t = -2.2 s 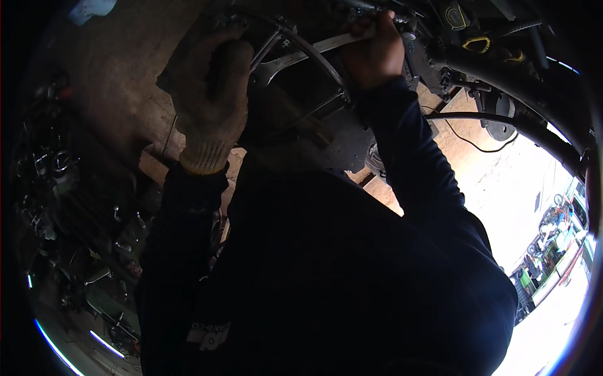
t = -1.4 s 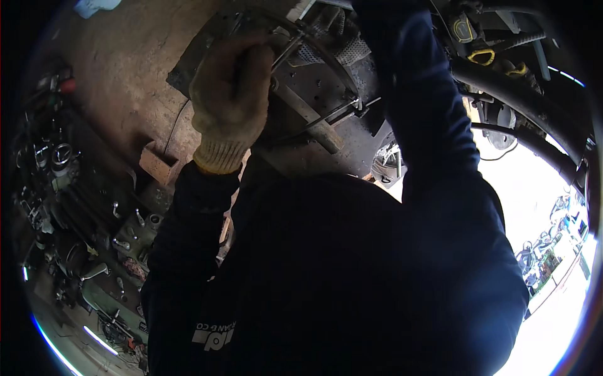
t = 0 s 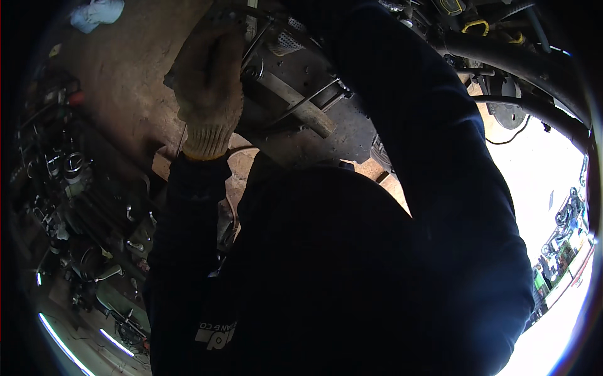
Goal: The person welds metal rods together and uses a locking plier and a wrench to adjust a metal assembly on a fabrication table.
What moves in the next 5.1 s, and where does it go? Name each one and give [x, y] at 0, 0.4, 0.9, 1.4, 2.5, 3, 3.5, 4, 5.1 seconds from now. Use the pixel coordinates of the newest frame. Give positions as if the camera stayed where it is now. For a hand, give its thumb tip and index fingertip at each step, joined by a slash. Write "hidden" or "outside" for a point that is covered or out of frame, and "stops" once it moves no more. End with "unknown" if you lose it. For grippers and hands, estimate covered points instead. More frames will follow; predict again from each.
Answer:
silver open-end wrench: [252, 14] [308, 20] [320, 33] [322, 39] [318, 31] [255, 10] [316, 26] [320, 38] [324, 35]
right hand: outside outside [387, 1]/[381, 4] [380, 6]/[373, 12] outside outside outside outside [390, 4]/[377, 5]

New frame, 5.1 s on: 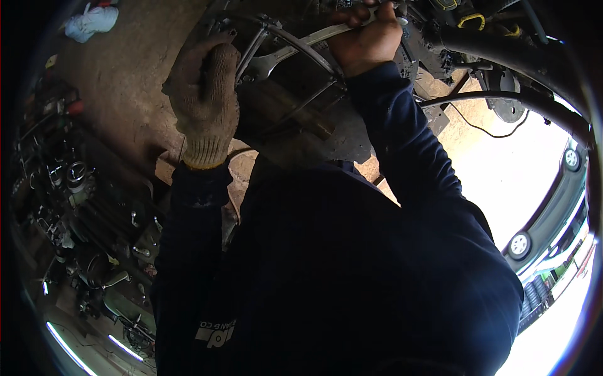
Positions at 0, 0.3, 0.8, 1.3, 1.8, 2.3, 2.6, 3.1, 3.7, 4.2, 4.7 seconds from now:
silver open-end wrench: [318, 37] [295, 16] [309, 1] [350, 7] [351, 19] [345, 21] [345, 21] [345, 21] [342, 24] [326, 31] [299, 53]
right hand: [384, 1]/[371, 3] outside outside outside [389, 12]/[407, 8] [271, 81]/[255, 58] [260, 86]/[240, 66] [262, 74]/[247, 58] [351, 31]/[356, 17] [342, 39]/[333, 25] [320, 51]/[309, 40]

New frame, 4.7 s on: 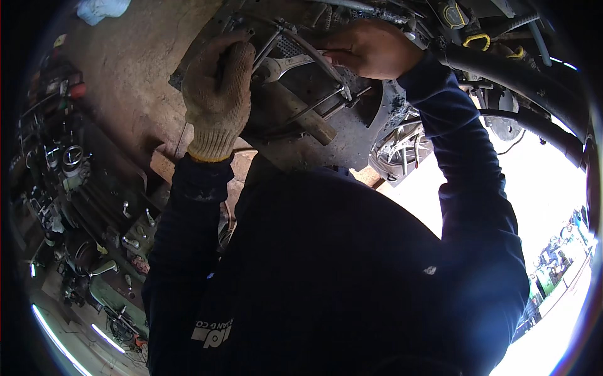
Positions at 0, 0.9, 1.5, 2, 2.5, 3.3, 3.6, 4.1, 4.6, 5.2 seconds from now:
silver open-end wrench: [309, 58] [292, 29] [310, 56] [299, 48] [299, 27] [298, 43] [267, 22] [317, 28] [338, 28] [338, 28]
right hand: [328, 58]/[318, 47] [313, 25]/[301, 8] [322, 54]/[314, 37] [310, 42]/[308, 28] [330, 22]/[320, 7] [318, 41]/[320, 29] [283, 9]/outside [306, 45]/[299, 24] [262, 90]/[252, 71] [268, 87]/[250, 67]

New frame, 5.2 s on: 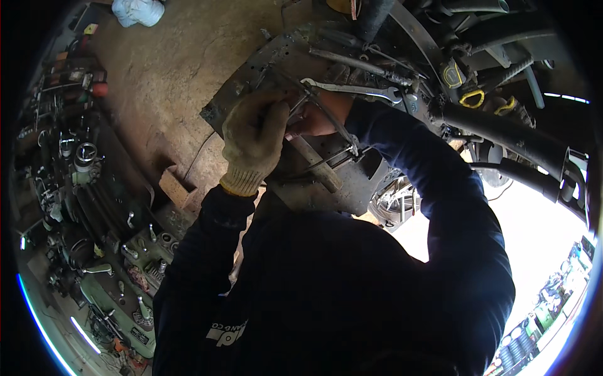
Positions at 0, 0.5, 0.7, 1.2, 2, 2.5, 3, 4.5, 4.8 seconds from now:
right hand: [289, 134]/[276, 114] [291, 142]/[275, 113] [291, 144]/[276, 114] [290, 144]/[272, 121] [290, 139]/[274, 118] [295, 145]/[280, 125] [296, 142]/[274, 124] [292, 135]/[278, 114] [295, 140]/[279, 117]

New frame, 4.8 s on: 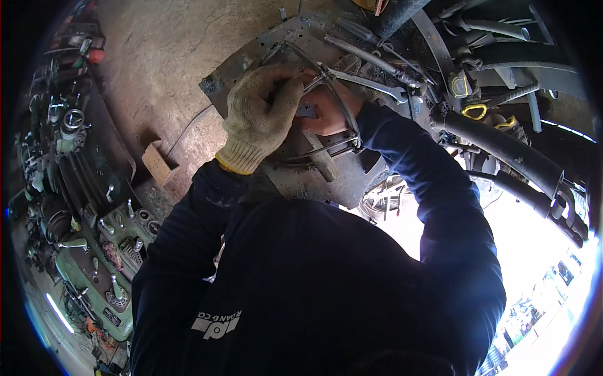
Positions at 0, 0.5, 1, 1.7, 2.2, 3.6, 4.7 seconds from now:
left hand: [298, 85]/[296, 71] [298, 85]/[297, 70] [299, 85]/[297, 70] [297, 84]/[296, 70] [300, 87]/[297, 74] [298, 84]/[297, 69] [285, 139]/[278, 120]
right hand: [296, 124]/[283, 97] [297, 120]/[283, 97] [295, 120]/[280, 101] [291, 115]/[278, 98] [300, 100]/[294, 82] [291, 119]/[278, 95] [291, 116]/[292, 104]

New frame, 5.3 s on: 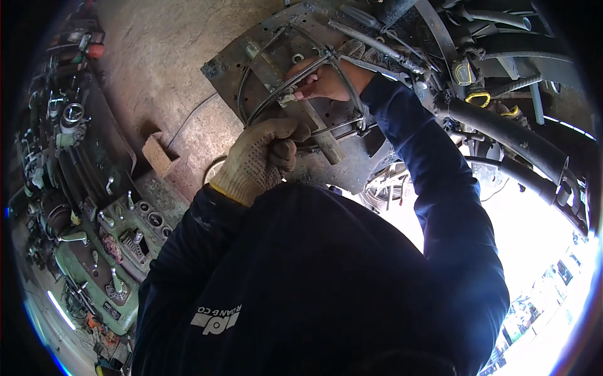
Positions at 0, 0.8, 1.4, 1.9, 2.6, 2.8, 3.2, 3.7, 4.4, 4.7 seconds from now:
small flat metal plate: [300, 86] [302, 81] [319, 74] [410, 97] [358, 201] [346, 206] [334, 159] [321, 120] hidden hidden
left hand: [287, 123]/[292, 126] [278, 111]/[297, 112] [202, 139]/[215, 120] [222, 127]/[222, 103] [253, 67]/[269, 44] [262, 79]/[277, 53] [316, 85]/[338, 62] [325, 66]/[339, 42] [319, 76]/[315, 69] [316, 73]/[321, 70]
right hand: [295, 96]/[287, 81] [292, 83]/[282, 75] [327, 43]/[311, 40] [406, 106]/[405, 97] [355, 208]/[360, 203] [342, 212]/[348, 207] [329, 170]/[332, 166] [326, 124]/[322, 131] [331, 119]/[334, 117] [331, 123]/[335, 116]

